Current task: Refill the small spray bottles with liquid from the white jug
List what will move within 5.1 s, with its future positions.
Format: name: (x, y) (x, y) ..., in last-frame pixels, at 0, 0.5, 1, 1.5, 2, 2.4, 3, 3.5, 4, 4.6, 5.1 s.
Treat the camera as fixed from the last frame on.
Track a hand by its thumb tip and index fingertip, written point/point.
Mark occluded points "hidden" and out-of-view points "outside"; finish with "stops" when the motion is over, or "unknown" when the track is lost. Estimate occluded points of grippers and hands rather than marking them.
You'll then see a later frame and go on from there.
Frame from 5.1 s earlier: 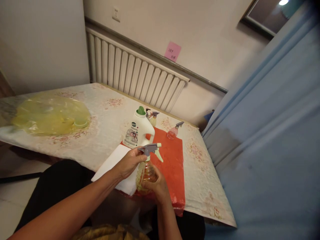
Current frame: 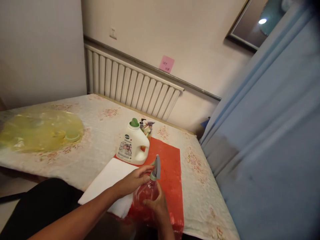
pink spray bottle: (146, 195) (140, 203) (143, 203) (141, 205) (141, 205) stops
gray trigger spray head with tube: (157, 168) (150, 172) (149, 173) (149, 174) (148, 177) (150, 175) (149, 176) (149, 177) (149, 176) (147, 176) (145, 177)
left hand: (151, 177)/(155, 170) (149, 185)/(150, 181) unknown
right hand: (142, 202)/(150, 179) (135, 211)/(143, 184) (135, 212)/(147, 184) (134, 211)/(142, 185) (136, 213)/(144, 190) (137, 212)/(144, 187) (136, 213)/(144, 189) stops

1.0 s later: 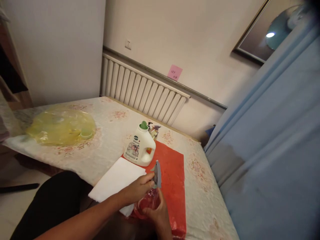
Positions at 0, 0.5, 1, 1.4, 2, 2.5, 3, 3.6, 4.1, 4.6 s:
gray trigger spray head with tube: (156, 172) (156, 173) (156, 176) (157, 174) (156, 176) (157, 176) (156, 176) (154, 176) (153, 176) (152, 168)
right hand: (142, 209)/(152, 185) (141, 208)/(149, 184) (142, 211)/(149, 189) (143, 209)/(150, 187) (142, 210)/(149, 188) (142, 211)/(150, 191) (142, 209)/(149, 189) (141, 210)/(149, 189) (141, 210)/(149, 190) (140, 212)/(150, 188)

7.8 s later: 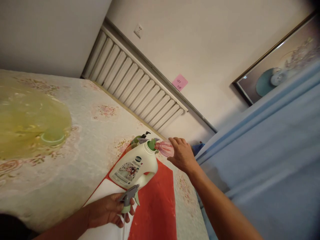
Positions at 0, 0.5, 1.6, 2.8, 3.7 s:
pink spray bottle: (166, 149) (166, 147) (166, 144) (160, 226) (152, 235)
gray trigger spray head with tube: (130, 196) (129, 196) (129, 196) (159, 184) (165, 208)
left hand: (125, 206)/(132, 202) (126, 206)/(133, 203) (126, 207)/(132, 203) (167, 200)/(162, 185) (170, 229)/(167, 215)
right hand: (171, 156)/(168, 140) (172, 153)/(168, 138) (175, 149)/(167, 137) outside/(164, 208) outside/(157, 211)

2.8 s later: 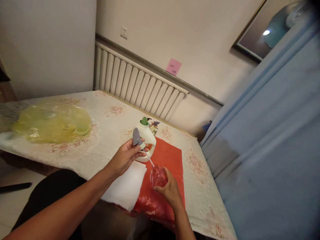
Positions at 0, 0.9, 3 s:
pink spray bottle: (158, 177) (153, 183) (160, 150)
gray trigger spray head with tube: (138, 138) (157, 161) (163, 136)
left hand: (142, 145)/(143, 141) (156, 170)/(157, 166) (134, 172)/(135, 170)
right hand: (155, 188)/(162, 167) (148, 190)/(156, 169) (157, 151)/(163, 145)

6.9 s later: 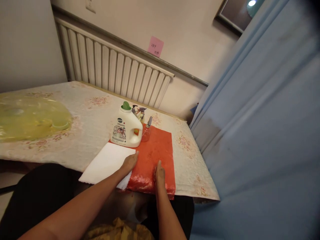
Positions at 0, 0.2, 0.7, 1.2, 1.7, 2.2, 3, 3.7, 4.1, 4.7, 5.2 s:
pink spray bottle: (146, 134) (146, 134) (146, 134) (146, 134) (146, 134) (148, 133) (154, 139) (127, 157) (129, 159) (127, 160) (125, 158)
gray trigger spray head with tube: (150, 122) (150, 122) (150, 122) (150, 122) (150, 122) (149, 123) (161, 127) (136, 144) (136, 143) (137, 145) (151, 137)
left hand: (139, 151)/(137, 161) (139, 151)/(137, 161) (138, 151)/(136, 161) (140, 157)/(136, 164) (126, 156)/(130, 160) (120, 151)/(126, 155) (123, 151)/(131, 148) (119, 165)/(132, 149) (122, 166)/(133, 151) (121, 167)/(132, 153) (119, 164)/(131, 150)

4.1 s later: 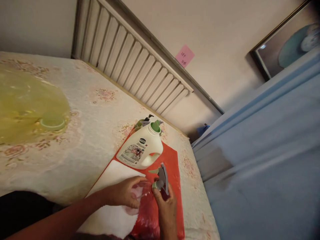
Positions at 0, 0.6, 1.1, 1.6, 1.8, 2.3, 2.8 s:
pink spray bottle: (142, 193) (141, 195) (137, 191) (130, 170) (130, 165) (132, 169) (132, 174)
gray trigger spray head with tube: (162, 179) (163, 181) (185, 177) (189, 176) (167, 177) (159, 179) (163, 185)
left hand: (136, 208)/(149, 182) (136, 211)/(149, 185) (133, 205)/(146, 180) (131, 177)/(140, 158) (132, 171)/(139, 153) (133, 175)/(139, 157) (132, 182)/(140, 162)
right hand: (154, 187)/(157, 179) (160, 186)/(159, 182) (182, 180)/(183, 172) (188, 178)/(188, 175) (166, 181)/(167, 178) (159, 183)/(158, 181) (166, 185)/(164, 190)

